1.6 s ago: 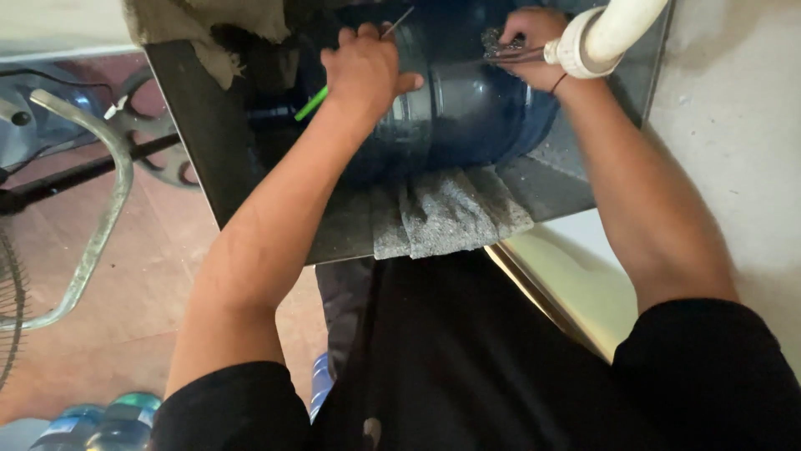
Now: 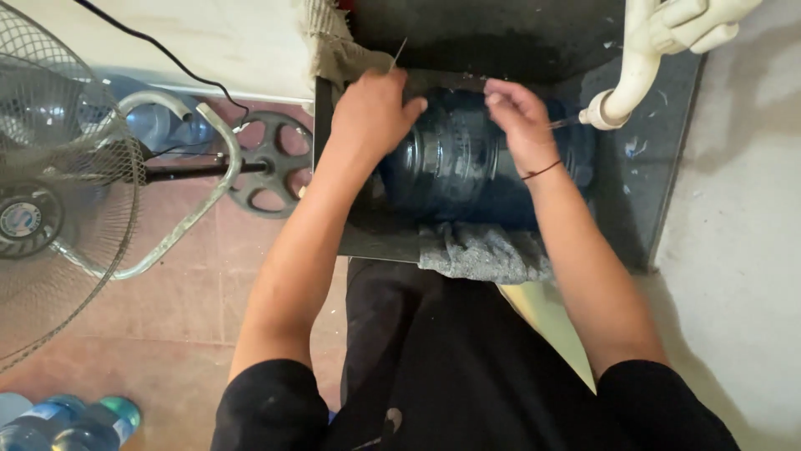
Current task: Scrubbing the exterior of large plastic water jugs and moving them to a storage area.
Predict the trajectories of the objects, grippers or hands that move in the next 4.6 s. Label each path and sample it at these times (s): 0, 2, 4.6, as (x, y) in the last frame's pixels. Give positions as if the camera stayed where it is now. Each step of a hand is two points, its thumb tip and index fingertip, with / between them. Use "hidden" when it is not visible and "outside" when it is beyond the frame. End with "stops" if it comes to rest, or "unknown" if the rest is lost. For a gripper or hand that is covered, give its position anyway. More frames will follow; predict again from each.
large blue plastic water jug: (476, 158) (415, 221) hidden
left hand: (422, 103)/(397, 96) (276, 341)/(285, 320) outside

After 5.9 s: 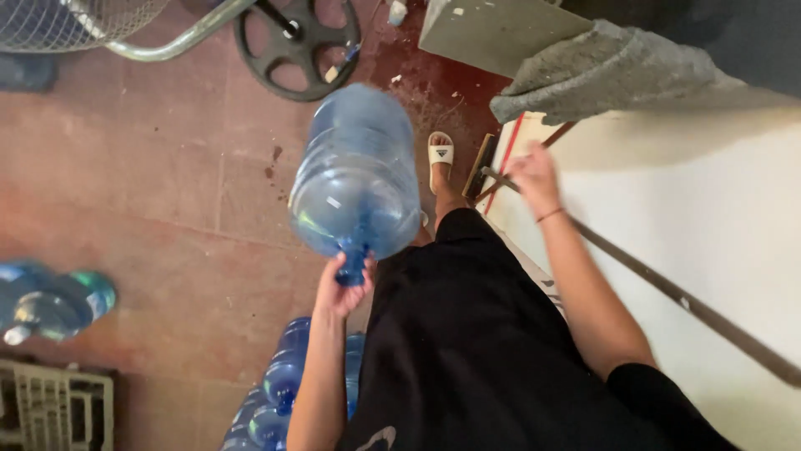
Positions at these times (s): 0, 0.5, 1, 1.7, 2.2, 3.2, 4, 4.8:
large blue plastic water jug: (357, 175) (380, 159) (411, 165) (444, 212) (473, 226) (418, 223) (417, 227) (486, 244)
gray towel: (607, 75) (597, 99) (570, 120) (531, 131) (543, 137) (564, 111) (586, 121) (532, 110)
left hand: (339, 258)/(369, 256) (370, 275)/(366, 272) (365, 305)/(342, 288) (400, 326)/(370, 305) (439, 336)/(406, 314) (416, 389)/(402, 374) (420, 390)/(385, 364) (440, 356)/(405, 322)
right hand: (507, 167)/(516, 139) (510, 158)/(519, 143) (488, 168)/(503, 145) (472, 173)/(477, 161) (497, 182)/(504, 162) (526, 162)/(530, 142) (514, 198)/(500, 193) (529, 158)/(524, 150)

